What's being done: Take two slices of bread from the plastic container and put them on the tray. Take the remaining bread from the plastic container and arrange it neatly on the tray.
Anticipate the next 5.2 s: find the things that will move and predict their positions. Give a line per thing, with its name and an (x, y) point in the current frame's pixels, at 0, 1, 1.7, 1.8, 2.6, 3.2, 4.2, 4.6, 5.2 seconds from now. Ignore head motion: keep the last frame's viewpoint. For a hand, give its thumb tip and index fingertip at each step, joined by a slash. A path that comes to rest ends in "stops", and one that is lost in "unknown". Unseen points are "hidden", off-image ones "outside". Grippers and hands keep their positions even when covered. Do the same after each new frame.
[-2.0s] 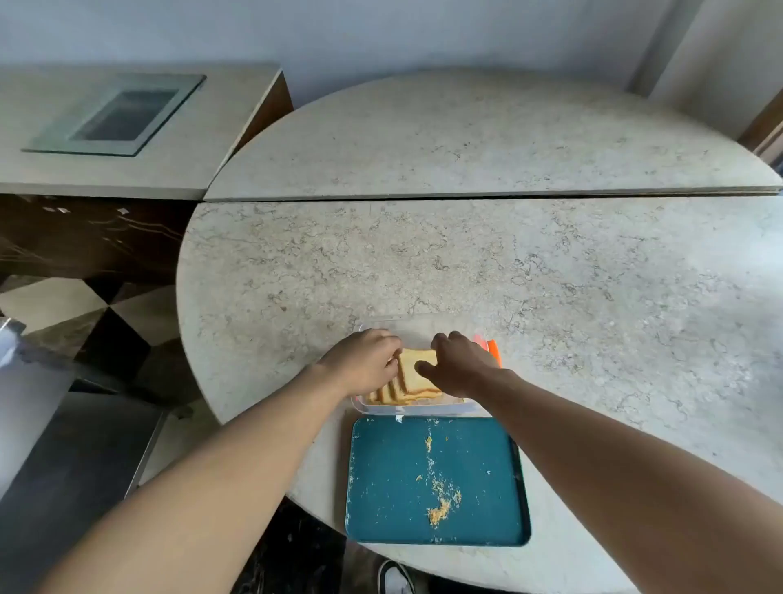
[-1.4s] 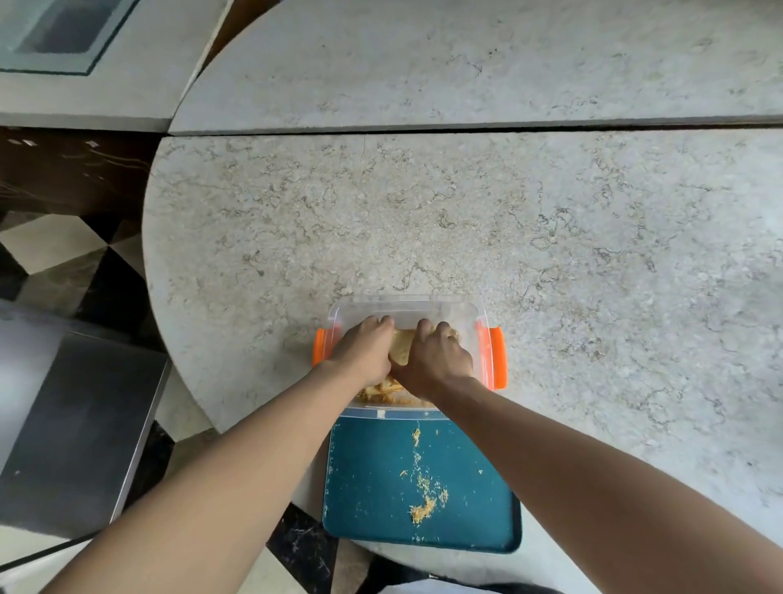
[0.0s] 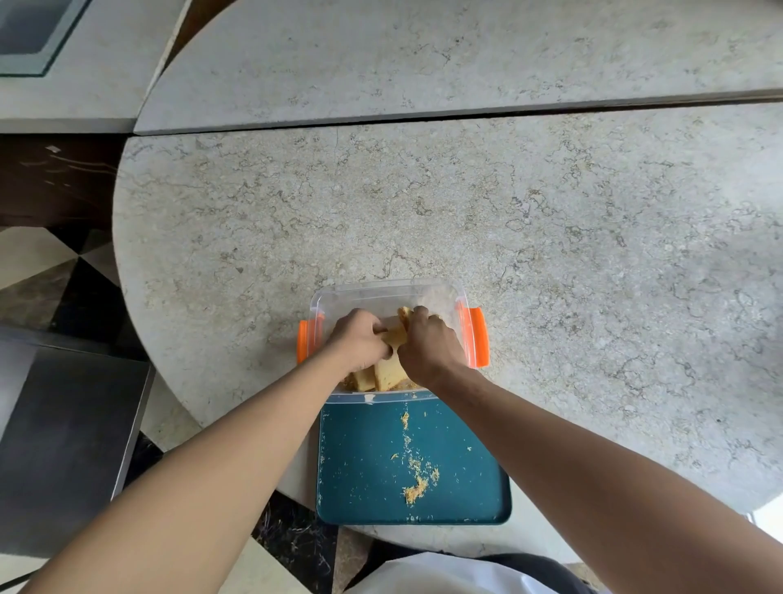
pale square bread slice: (407, 321) (462, 366) (454, 429) (455, 424) (449, 442) stops
pale square bread slice: (390, 361) (335, 388) (376, 449) (376, 443) (370, 434) stops
bread heel slice with one brown side: (366, 380) (366, 380) (366, 380) (366, 380) (366, 380) hidden (403, 326) (435, 344) (470, 460)
pale square bread slice: (323, 393) (323, 393) (323, 393) (323, 393) (323, 393) hidden (374, 364) (354, 368) (364, 502)
left hand: (389, 357)/(388, 346) (323, 380)/(327, 354) (366, 439)/(365, 428) (364, 431)/(363, 419) (338, 381)/(349, 381) (353, 346)/(366, 343) (368, 351)/(381, 343) (349, 345)/(363, 325) (355, 478)/(360, 454)
right hand: (412, 343)/(416, 323) (475, 383)/(471, 364) (464, 438)/(462, 422) (464, 432)/(463, 413) (428, 404)/(418, 393) (336, 376)/(383, 330) (415, 333)/(418, 326) (460, 342)/(455, 329) (484, 476)/(492, 447)

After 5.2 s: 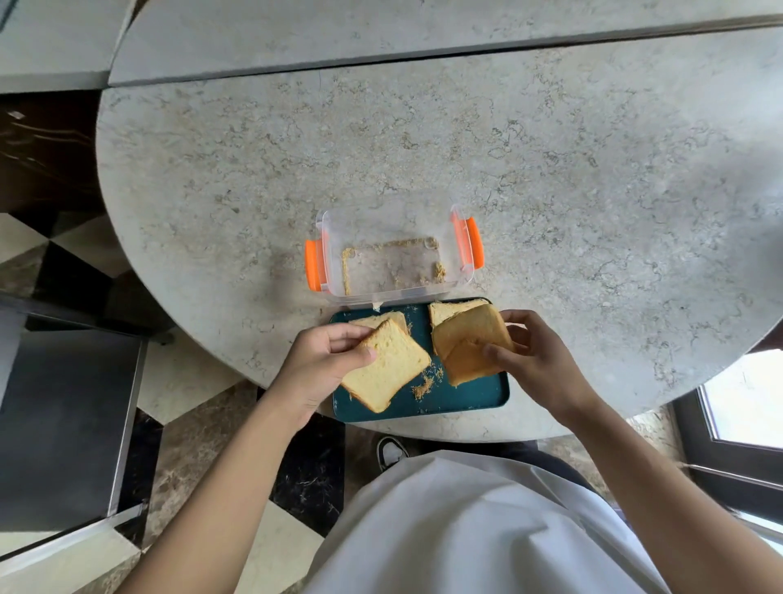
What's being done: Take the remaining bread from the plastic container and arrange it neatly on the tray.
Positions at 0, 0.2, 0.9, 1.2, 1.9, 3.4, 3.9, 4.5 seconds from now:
bread heel slice with one brown side: (472, 343) (473, 333) (461, 373) (447, 375) (459, 370) (459, 370) (459, 370) (447, 375)
pale square bread slice: (384, 365) (380, 373) (385, 384) (390, 398) (389, 399) (372, 387) stops
left hand: (372, 357)/(375, 335) (373, 368)/(368, 350) (364, 392)/(362, 389) (361, 409)/(362, 414) (355, 358)/(347, 339) (346, 391)/(345, 373) (355, 397)/(351, 370) (414, 378)/(410, 359)
right hand: (486, 349)/(491, 324) (484, 336)/(489, 324) (453, 376)/(442, 360) (430, 369)/(418, 351) (397, 361)/(398, 338) (400, 397)/(404, 376) (390, 399)/(394, 373) (469, 367)/(476, 355)

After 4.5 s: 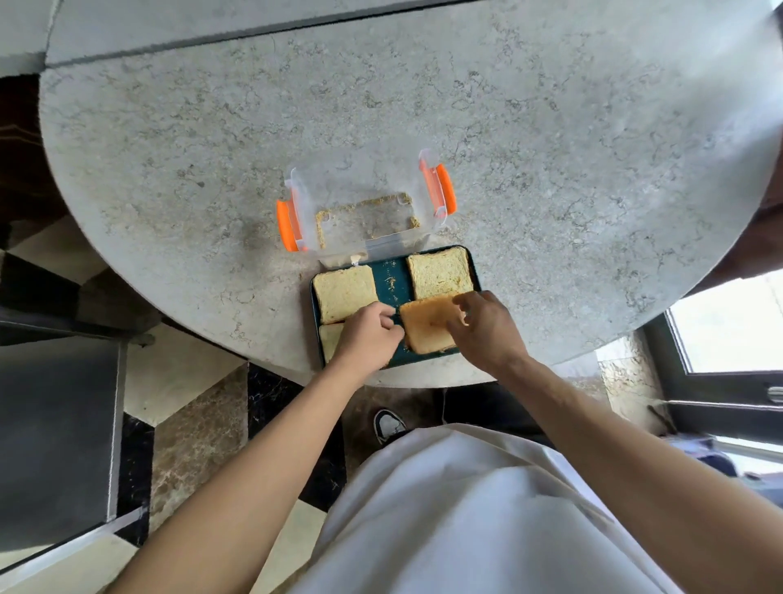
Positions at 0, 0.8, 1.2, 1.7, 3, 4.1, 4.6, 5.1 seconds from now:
bread heel slice with one brown side: (432, 323) (457, 324) stops
left hand: (400, 328)/(394, 312) (434, 321)/(420, 311) (421, 301)/(408, 286) (422, 297)/(411, 282) (348, 349)/(344, 315) (344, 346)/(337, 316) (379, 353)/(371, 308) (397, 366)/(376, 322)
right hand: (452, 309)/(459, 300) (476, 320)/(475, 319) (473, 301)/(466, 280) (472, 296)/(463, 270) (386, 322)/(375, 294) (382, 328)/(371, 302) (453, 342)/(436, 303) (471, 351)/(450, 313)

